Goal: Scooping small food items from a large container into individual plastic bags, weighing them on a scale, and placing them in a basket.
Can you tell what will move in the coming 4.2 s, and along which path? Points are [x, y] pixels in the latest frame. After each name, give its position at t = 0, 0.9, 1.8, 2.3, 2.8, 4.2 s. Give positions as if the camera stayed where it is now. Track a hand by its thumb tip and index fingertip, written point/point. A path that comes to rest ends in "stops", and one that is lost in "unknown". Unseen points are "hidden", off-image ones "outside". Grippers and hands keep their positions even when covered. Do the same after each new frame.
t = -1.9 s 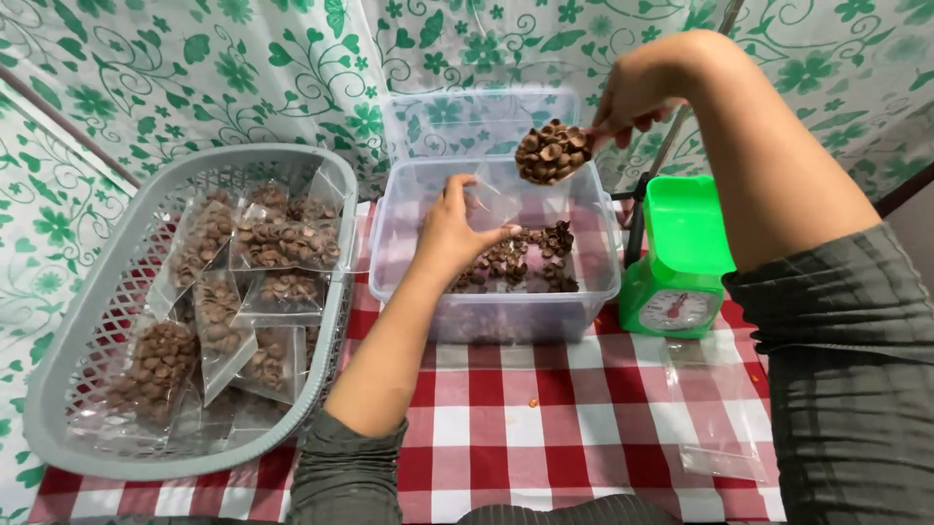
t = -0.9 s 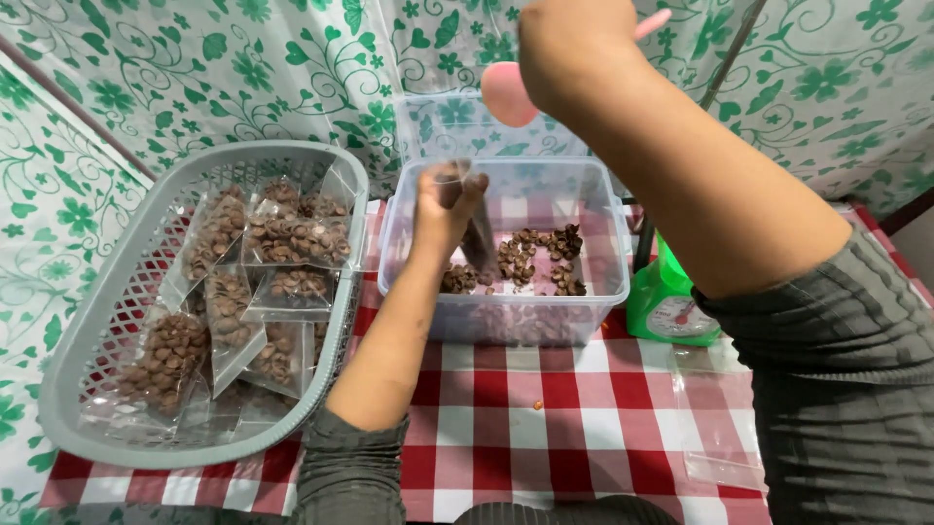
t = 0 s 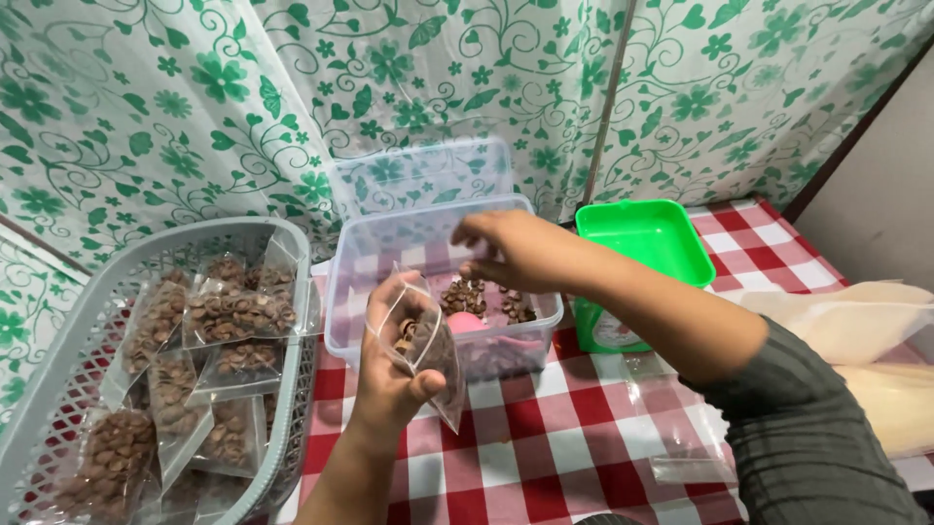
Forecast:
clear zip bag of brown snacks: [428, 350] [525, 429] [710, 192] [661, 234] [660, 244] [660, 244]
left hand: [437, 379]/[416, 279] [514, 454]/[462, 358] [446, 419]/[431, 379] [430, 431]/[416, 394] [483, 480]/[476, 487] [499, 461]/[485, 492]
right hand: [462, 271]/[456, 246] [535, 443]/[533, 441] [778, 186]/[792, 175] [707, 225]/[750, 208] [606, 438]/[599, 416] [649, 418]/[638, 346]

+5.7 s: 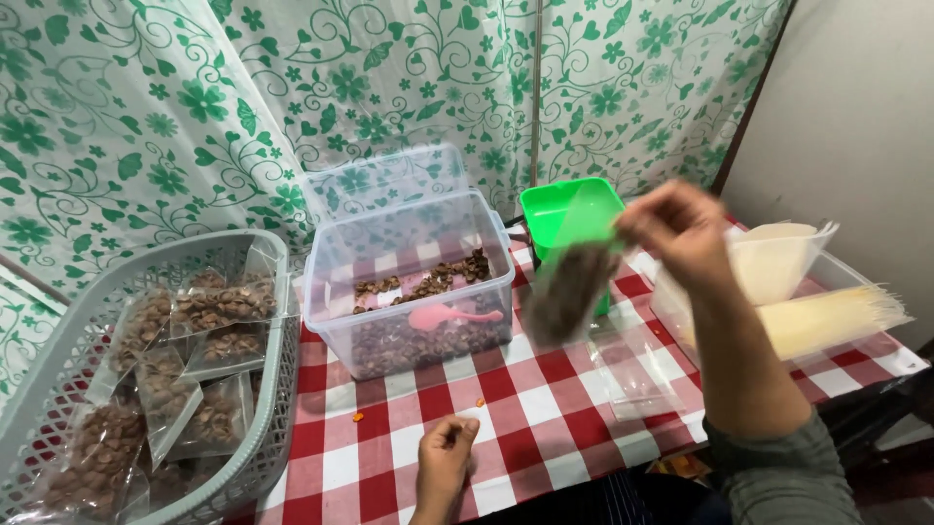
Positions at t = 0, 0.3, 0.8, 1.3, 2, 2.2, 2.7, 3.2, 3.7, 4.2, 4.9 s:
clear zip bag of brown snacks: [572, 274] [513, 412] [497, 438] stops
left hand: [475, 420]/[473, 437] [433, 413]/[449, 419] [479, 425]/[480, 421] [479, 423]/[481, 423] [480, 426]/[482, 426] [480, 427]/[483, 428] [481, 429]/[484, 430] [479, 428]/[484, 431] [464, 425]/[475, 424] [452, 427]/[481, 423] [460, 425]/[466, 416]
right hand: [625, 220]/[633, 217] [526, 384]/[527, 379] [490, 430]/[484, 399] [490, 423]/[493, 398] [492, 429]/[503, 403] [493, 430]/[504, 407] [493, 433]/[506, 412] [494, 430]/[506, 409] [511, 416]/[523, 396] [522, 414]/[527, 396] [533, 409]/[533, 390]

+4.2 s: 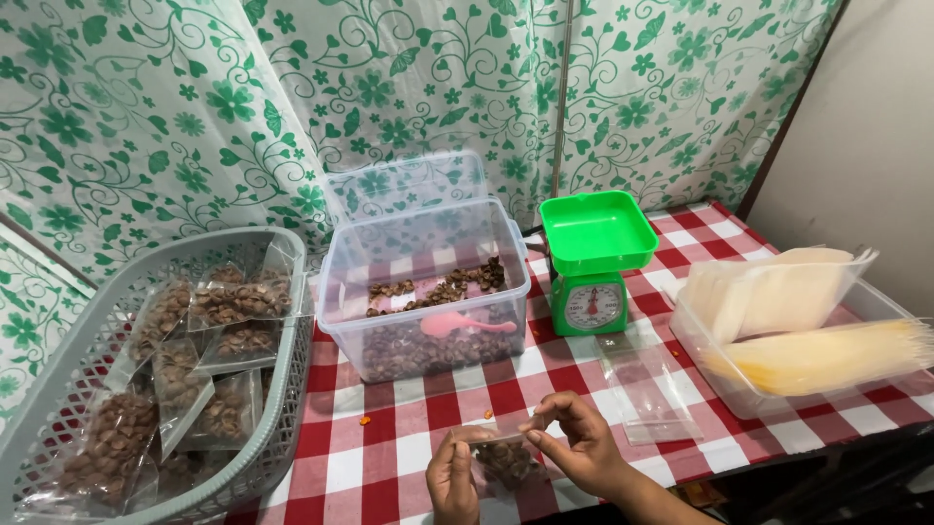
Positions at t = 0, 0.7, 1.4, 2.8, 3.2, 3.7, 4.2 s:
clear zip bag of brown snacks: [505, 456] [506, 454] [510, 458] [478, 415] [188, 243] [214, 271] [214, 271]
left hand: [460, 442]/[490, 439] [468, 439]/[475, 430] [469, 449]/[469, 449] [356, 484]/[368, 491] [308, 489]/[310, 482] [320, 487]/[326, 471] [376, 474]/[375, 463]
right hand: [533, 434]/[538, 416] [544, 429]/[545, 409] [546, 434]/[553, 418] [474, 375]/[469, 394] [237, 234]/[239, 230] [331, 357]/[314, 312] [641, 336]/[641, 309]

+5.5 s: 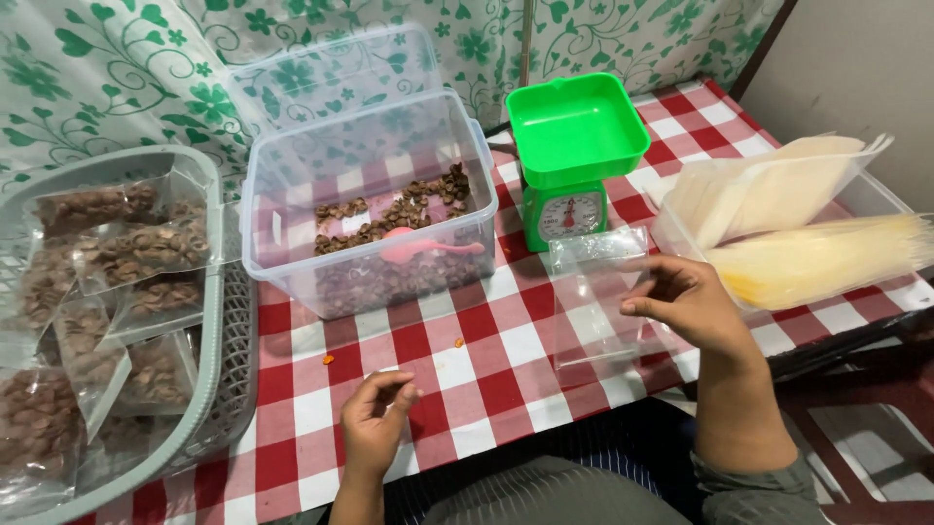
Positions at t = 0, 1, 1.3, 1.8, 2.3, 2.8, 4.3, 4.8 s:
empty clear zip bag: [601, 296] [447, 398] [472, 380] [466, 370] [474, 364] [474, 353] [486, 311] [487, 327]
left hand: [413, 389]/[412, 379] [498, 424]/[408, 356] [512, 402]/[459, 328] [506, 382]/[472, 323] [507, 374]/[495, 323] [485, 346]/[474, 320] [417, 335]/[405, 307] [428, 339]/[413, 329]
right hand: [623, 310]/[621, 270] [495, 345]/[488, 303] [493, 375]/[482, 343] [495, 351]/[512, 361] [488, 378]/[470, 365] [488, 376]/[477, 327] [533, 342]/[527, 291] [534, 354]/[523, 303]

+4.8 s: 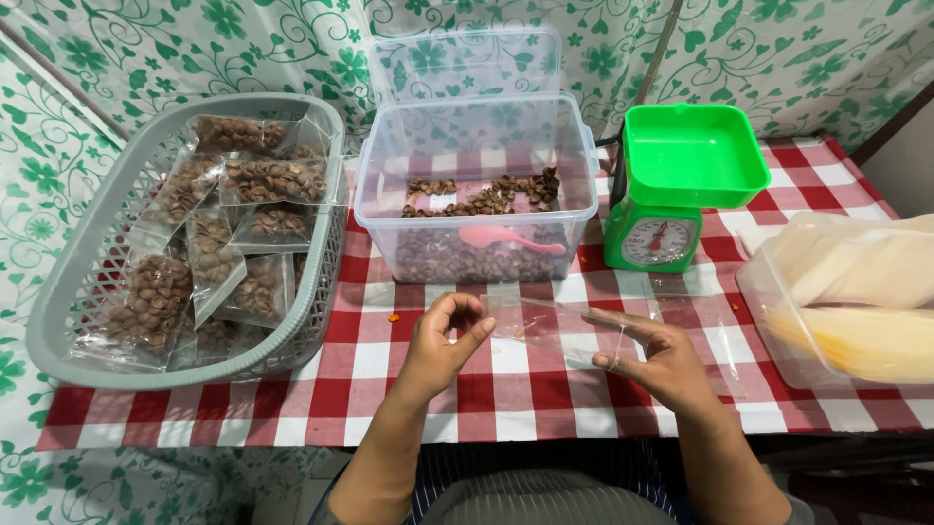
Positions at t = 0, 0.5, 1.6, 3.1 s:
empty clear zip bag: [555, 327] [535, 326] [525, 336] [522, 355]
left hand: [495, 324]/[482, 311] [473, 311]/[467, 308] [466, 320]/[461, 332] [462, 345]/[464, 341]
right hand: [594, 364]/[594, 314] [572, 370]/[574, 322] [569, 368]/[564, 322] [565, 385]/[557, 340]

